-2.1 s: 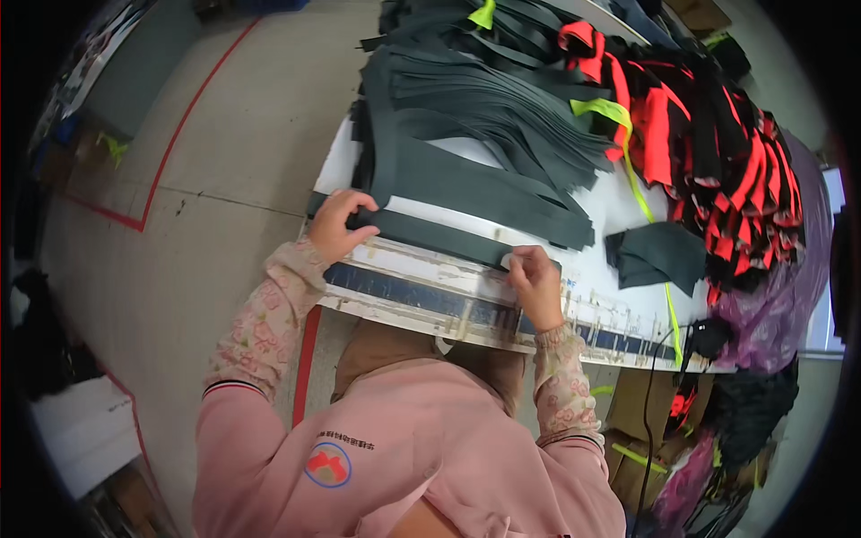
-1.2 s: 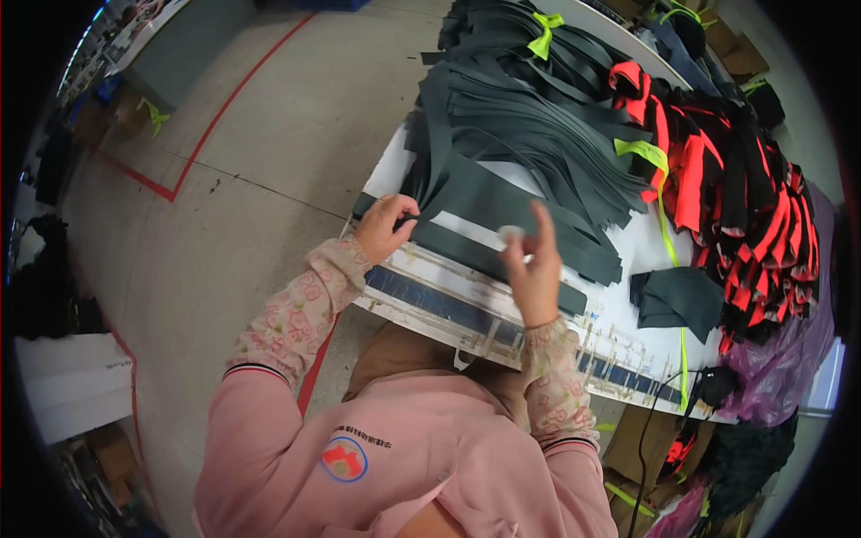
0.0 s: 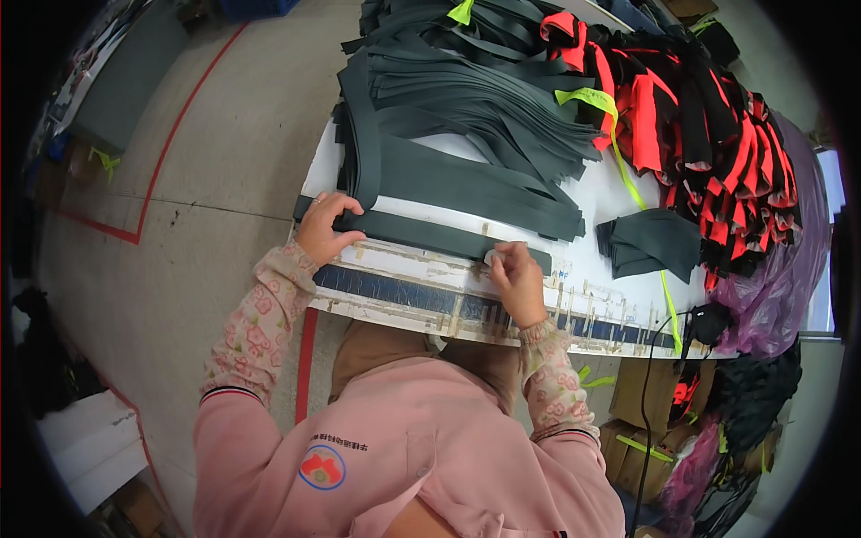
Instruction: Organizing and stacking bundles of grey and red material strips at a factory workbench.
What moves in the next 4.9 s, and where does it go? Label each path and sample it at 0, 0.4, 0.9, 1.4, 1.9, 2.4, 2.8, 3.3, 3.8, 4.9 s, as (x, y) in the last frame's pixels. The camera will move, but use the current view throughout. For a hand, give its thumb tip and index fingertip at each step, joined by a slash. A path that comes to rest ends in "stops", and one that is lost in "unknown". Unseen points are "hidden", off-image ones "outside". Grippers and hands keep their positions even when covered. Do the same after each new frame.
white tailor's chalk: (492, 257) (465, 270) (375, 230) (432, 232) (492, 258) (440, 298) (394, 226) (372, 233) (495, 253) (377, 230)
bundle of grey fabric strips: (390, 225) (383, 221) (366, 211) (378, 220) (384, 223) (386, 218) (375, 209) (368, 207) (373, 219) (367, 203)
left hand: (361, 238)/(357, 214) (357, 227)/(355, 214) (360, 217)/(354, 202) (359, 219)/(367, 216) (362, 238)/(364, 212) (358, 226)/(364, 211) (358, 214)/(361, 209) (356, 215)/(362, 211) (359, 235)/(359, 214) (357, 221)/(351, 206)
right hand: (495, 262)/(500, 255) (473, 265)/(473, 248) (377, 230)/(382, 219) (438, 228)/(440, 223) (494, 263)/(499, 254) (449, 286)/(446, 269) (395, 230)/(397, 213) (377, 230)/(380, 222) (502, 252)/(505, 247) (380, 228)/(383, 221)

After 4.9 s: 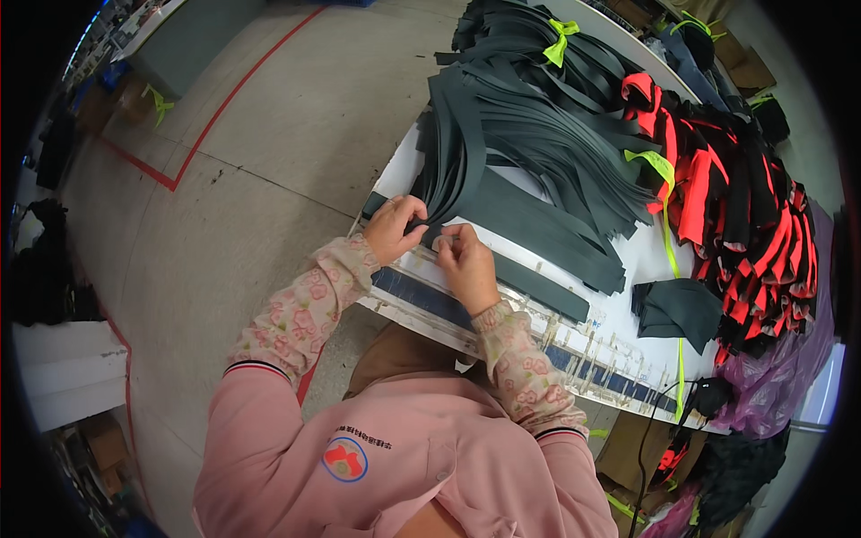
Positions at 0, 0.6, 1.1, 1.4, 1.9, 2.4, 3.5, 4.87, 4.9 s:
white tailor's chalk: (440, 243) (513, 265) (537, 293) (550, 286) (498, 229) (433, 245) (546, 287) (533, 282) (539, 286)
left hand: (421, 230)/(419, 215) (422, 231)/(439, 227) (417, 246)/(431, 224) (417, 241)/(430, 224) (414, 230)/(424, 231) (421, 240)/(434, 226) (420, 242)/(428, 225) (419, 234)/(441, 223) (417, 233)/(439, 220)
right hand: (444, 243)/(447, 237) (518, 263)/(520, 260) (541, 295)/(546, 289) (553, 287)/(553, 284) (500, 233)/(514, 210) (436, 245)/(441, 238) (554, 287)/(554, 282) (535, 278)/(537, 274) (546, 284)/(548, 280)

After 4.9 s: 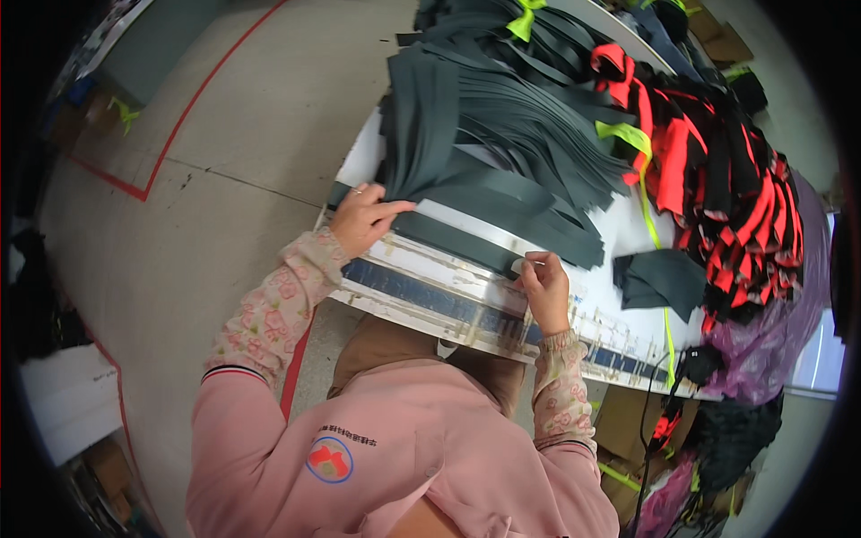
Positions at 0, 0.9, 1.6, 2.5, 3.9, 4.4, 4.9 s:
white tailor's chalk: (519, 266) (486, 255) (407, 228) (516, 273) (407, 236) (520, 275) (524, 271)
right hand: (526, 264)/(528, 260) (493, 255)/(509, 219) (410, 229)/(416, 222) (523, 274)/(528, 269) (415, 229)/(420, 222) (528, 274)/(531, 271) (532, 270)/(533, 266)

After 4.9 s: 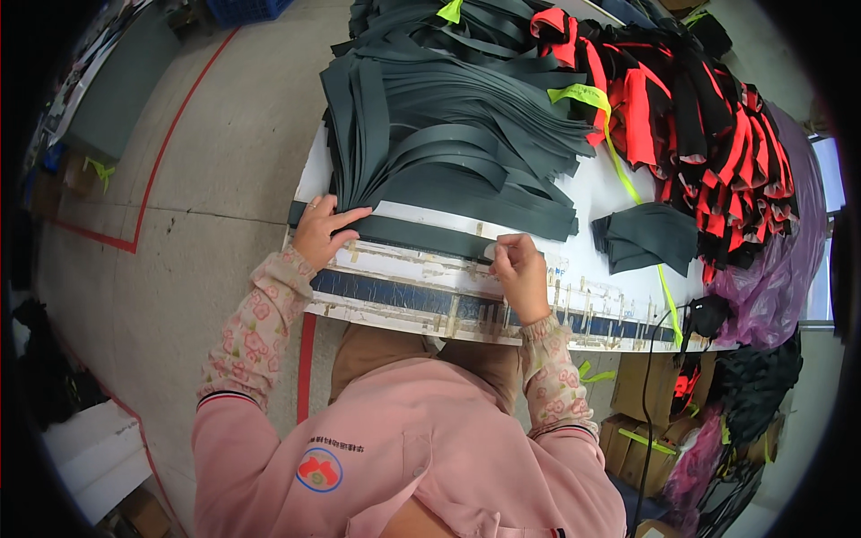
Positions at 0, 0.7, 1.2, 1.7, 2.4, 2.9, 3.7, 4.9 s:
white tailor's chalk: (491, 252) (398, 228) (367, 234) (444, 242) (485, 256) (437, 238) (394, 230) (369, 239)
right hand: (499, 250)/(500, 245) (397, 233)/(402, 217) (369, 234)/(375, 225) (451, 238)/(454, 234) (492, 252)/(496, 248) (445, 230)/(453, 203) (398, 233)/(398, 234) (371, 237)/(380, 228)

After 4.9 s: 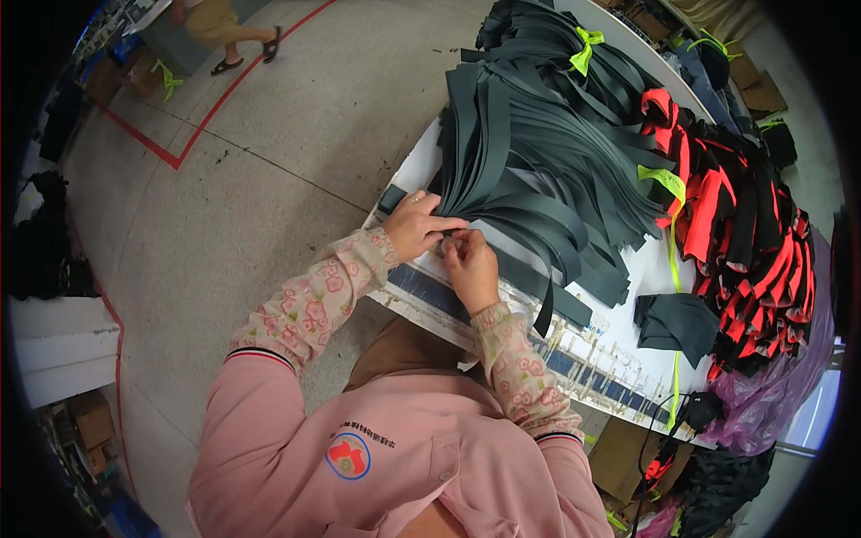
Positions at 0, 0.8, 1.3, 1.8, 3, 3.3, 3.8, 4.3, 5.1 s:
white tailor's chalk: (445, 246) (542, 297) (545, 300) (502, 249) (542, 295) (543, 303) (540, 300) (472, 309) (444, 244)
left hand: (439, 235)/(466, 224) (432, 241)/(457, 224) (430, 239)/(453, 221) (428, 228)/(443, 226) (435, 238)/(461, 227) (431, 242)/(457, 225) (429, 242)/(455, 223) (433, 233)/(458, 225) (437, 231)/(464, 225)
right hand: (449, 245)/(459, 239) (548, 299)/(552, 296) (554, 299)/(551, 296) (503, 250)/(524, 216) (548, 293)/(549, 290) (549, 304)/(551, 300) (547, 299)/(550, 296) (481, 302)/(478, 282) (450, 241)/(454, 239)

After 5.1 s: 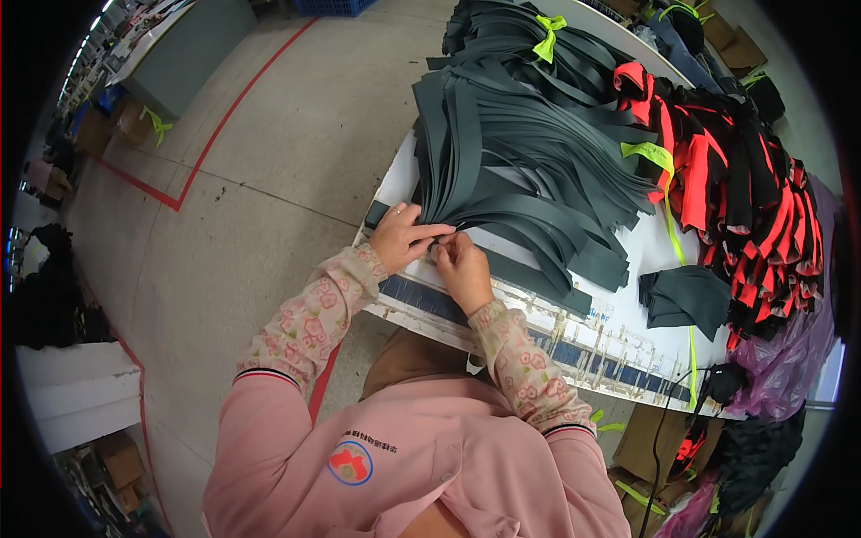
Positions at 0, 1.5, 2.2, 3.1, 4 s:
white tailor's chalk: (436, 252) (540, 301) (609, 335) stops
bundle of grey fabric strips: (455, 211) (447, 213) (555, 182) (796, 298) (690, 286)
left hand: (427, 240)/(452, 230) (422, 241)/(443, 228) (467, 145)/(521, 138) (808, 271)/(825, 275) (600, 233)/(598, 218)
right hand: (441, 248)/(445, 245) (548, 299)/(548, 296) (610, 334)/(608, 332) (606, 343)/(607, 340) (609, 342)/(612, 335)

